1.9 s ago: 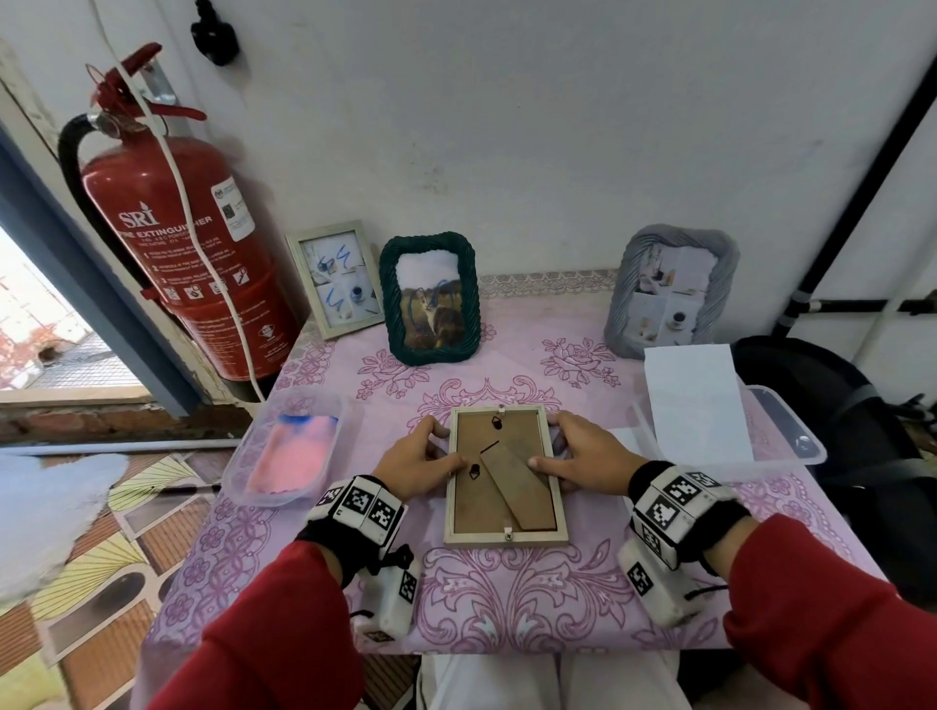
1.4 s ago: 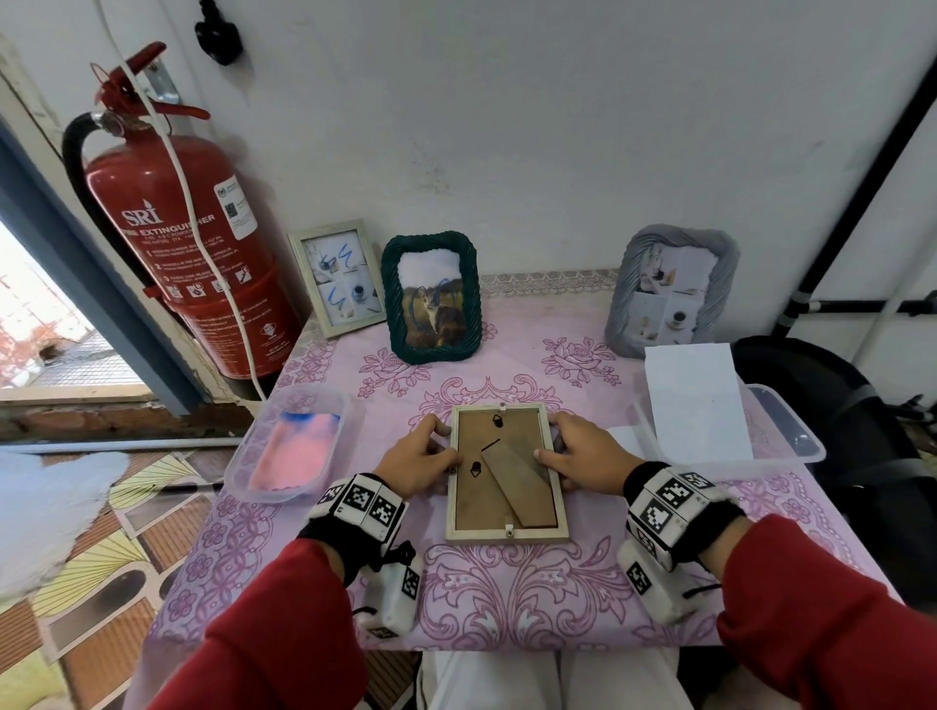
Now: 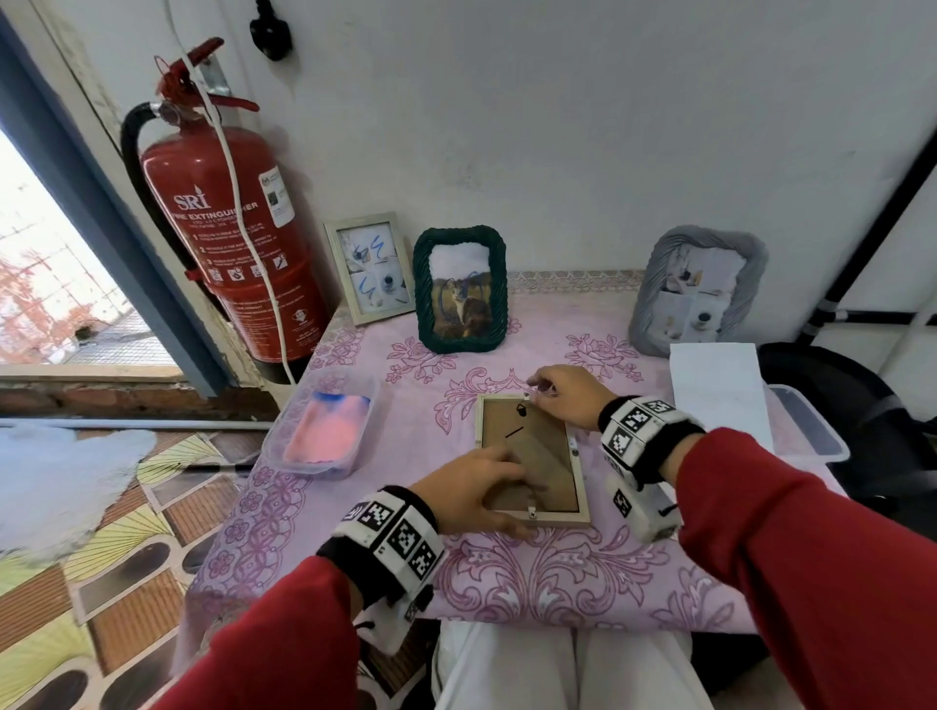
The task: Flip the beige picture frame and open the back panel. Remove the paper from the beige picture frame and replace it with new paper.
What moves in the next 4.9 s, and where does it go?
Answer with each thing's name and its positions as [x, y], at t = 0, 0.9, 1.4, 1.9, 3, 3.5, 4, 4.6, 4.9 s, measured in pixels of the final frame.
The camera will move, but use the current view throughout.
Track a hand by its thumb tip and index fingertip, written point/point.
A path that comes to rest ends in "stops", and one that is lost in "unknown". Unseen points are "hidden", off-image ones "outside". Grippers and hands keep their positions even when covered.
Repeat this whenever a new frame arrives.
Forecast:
brown back panel with stand: [530, 457] [531, 456] [531, 456] [532, 456] [529, 455] [530, 448] [436, 433] [421, 457] [421, 460]
left hand: [527, 530]/[543, 485] [521, 522]/[514, 506] [517, 518]/[516, 509] [519, 519]/[515, 510] [503, 479]/[483, 439] [498, 467]/[490, 430] [397, 463]/[391, 425] [380, 492]/[386, 452] [442, 490]/[438, 444]
right hand: [534, 397]/[533, 384] [537, 403]/[531, 391] [542, 403]/[531, 391] [543, 399]/[534, 392] [526, 480]/[541, 437] [554, 448]/[564, 429] [568, 469]/[574, 440] stops

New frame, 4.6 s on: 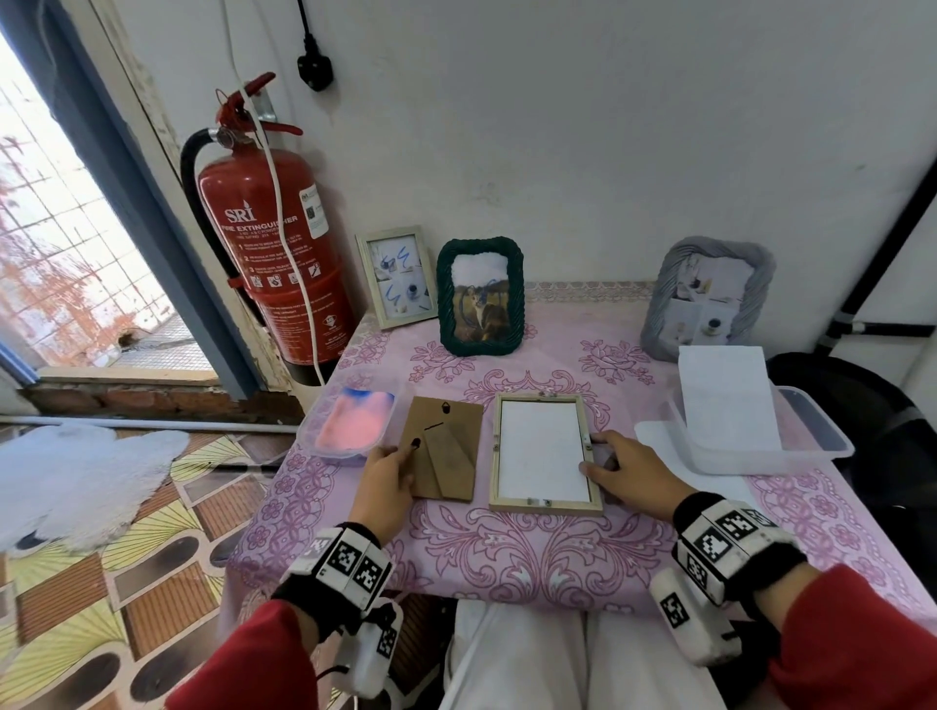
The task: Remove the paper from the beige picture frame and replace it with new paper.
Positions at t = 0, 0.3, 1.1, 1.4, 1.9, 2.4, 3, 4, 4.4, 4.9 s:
white rectangular paper sheet: [542, 451] [542, 451] [542, 451] [543, 451] [544, 450] [544, 449] [547, 447] [550, 426] [559, 405] [627, 436]
left hand: [402, 478]/[408, 443] [460, 478]/[456, 436] [500, 437]/[498, 406] [522, 481]/[514, 398] [523, 492]/[522, 402] [539, 500]/[525, 410] [524, 494]/[524, 404] [526, 439]/[518, 396] [531, 425]/[517, 386] [607, 452]/[586, 414]
right hand: [580, 463]/[585, 436] [579, 463]/[585, 438] [579, 463]/[585, 438] [580, 462]/[586, 438] [581, 462]/[587, 437] [581, 462]/[587, 438] [581, 462]/[587, 439] [580, 462]/[589, 440] [645, 432]/[629, 411] [746, 456]/[734, 449]

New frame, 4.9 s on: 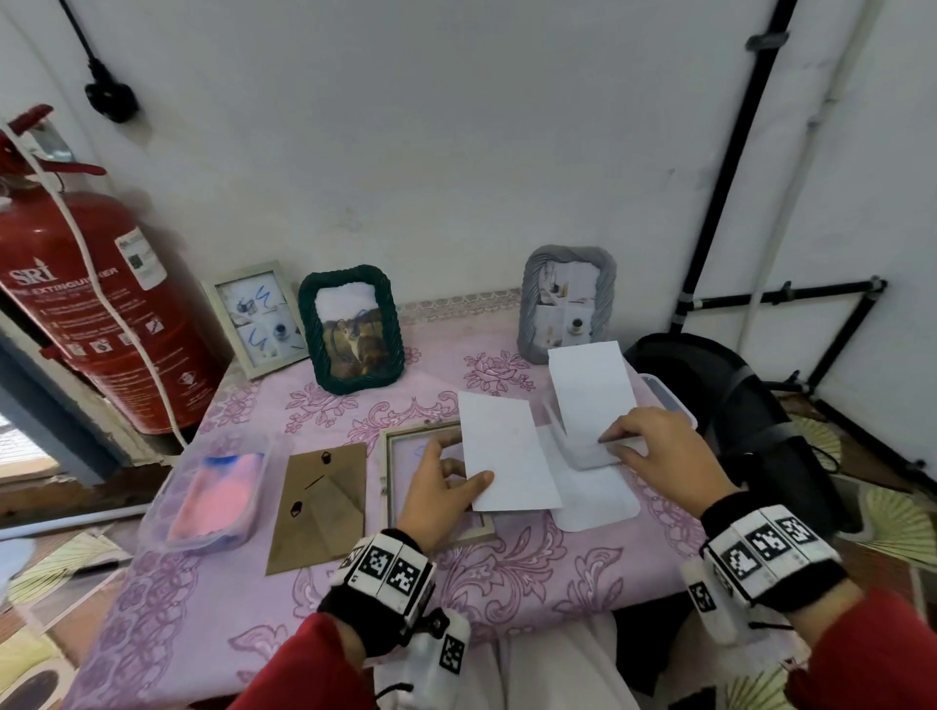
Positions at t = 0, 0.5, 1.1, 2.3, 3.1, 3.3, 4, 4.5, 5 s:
white rectangular paper sheet: [507, 452] [583, 474] [589, 487] [532, 449] stops
white paper with rounded corners: hidden hidden hidden [606, 392] [611, 371] [599, 351] [461, 386] [419, 460] [423, 475]
left hand: [491, 472]/[468, 437] [565, 486]/[528, 443] [545, 450]/[537, 438] [559, 386]/[540, 368] [564, 388]/[561, 379] [550, 364]/[544, 353] [424, 393]/[421, 378] [396, 474]/[388, 436] [401, 500]/[387, 454]
right hand: [613, 448]/[603, 443] [618, 440]/[610, 434] [620, 456]/[596, 445] [636, 401]/[638, 385] [644, 376]/[647, 365] [634, 356]/[638, 342] [498, 402]/[503, 366] [455, 470]/[458, 407] [456, 490]/[459, 427]

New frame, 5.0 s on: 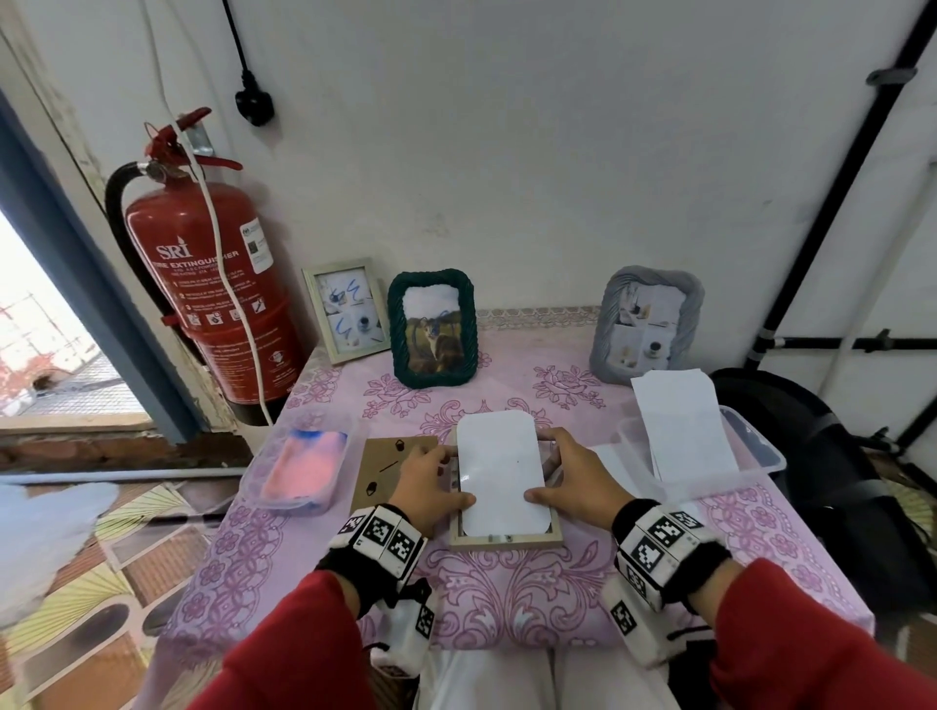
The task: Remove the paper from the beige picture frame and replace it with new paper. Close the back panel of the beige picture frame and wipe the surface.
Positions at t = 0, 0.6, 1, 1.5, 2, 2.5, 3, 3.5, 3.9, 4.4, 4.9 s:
brown back panel with stand: [388, 473] [388, 473] [395, 487] [398, 488] [410, 490] [413, 475] [460, 454] [494, 479] [502, 481] stops
left hand: [470, 495]/[459, 449] [470, 499]/[454, 450] [439, 474]/[426, 445] [420, 491]/[383, 460] [430, 499]/[380, 450] [397, 441]/[391, 423] [435, 434]/[423, 416] [467, 470]/[451, 450] [472, 477]/[463, 454] [473, 479]/[450, 451] [447, 463]/[448, 455]
right hand: [525, 494]/[532, 433] [525, 501]/[529, 452] [534, 490]/[530, 449] [539, 493]/[539, 448] [539, 493]/[541, 455] [537, 493]/[542, 455] [538, 493]/[541, 456] [538, 492]/[541, 457] [541, 489]/[545, 458] [539, 489]/[544, 457] [544, 461]/[547, 464]

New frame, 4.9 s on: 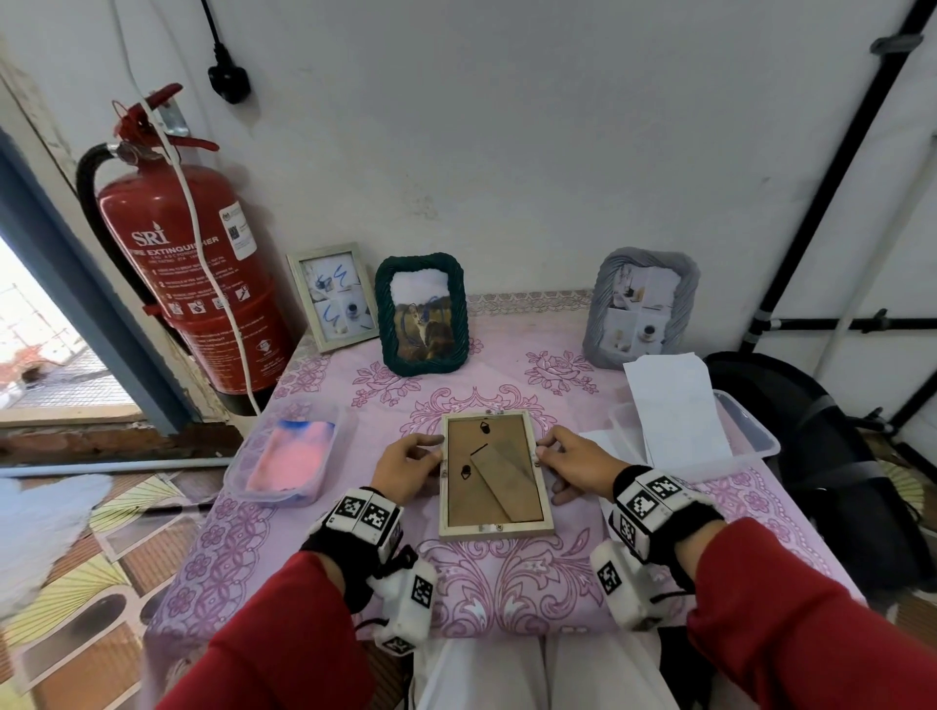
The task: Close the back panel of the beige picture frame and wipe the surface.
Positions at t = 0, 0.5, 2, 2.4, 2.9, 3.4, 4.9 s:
left hand: [437, 452]/[438, 443] [442, 455]/[442, 443] [456, 455]/[440, 443] [450, 455]/[442, 443] [453, 456]/[441, 443] [452, 457]/[442, 444] [448, 474]/[455, 469]
right hand: [536, 448]/[539, 451] [531, 444]/[540, 449] [521, 450]/[538, 446] [525, 444]/[539, 448] [525, 447]/[544, 451] [525, 451]/[542, 452] [528, 466]/[522, 463]

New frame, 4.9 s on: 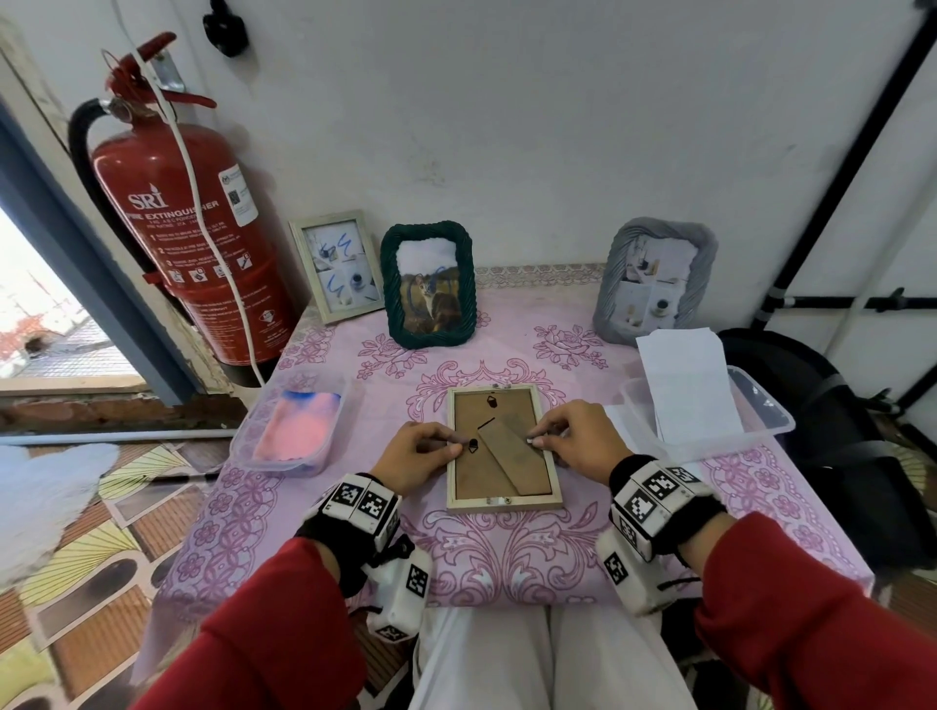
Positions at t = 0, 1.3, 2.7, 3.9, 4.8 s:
left hand: [455, 447]/[462, 442] [501, 507]/[495, 492] [506, 510]/[498, 480] [507, 511]/[500, 483] [472, 473]/[445, 459]
right hand: [536, 440]/[530, 437] [528, 408]/[517, 407] [537, 401]/[508, 395] [536, 398]/[505, 394] [529, 442]/[526, 420]

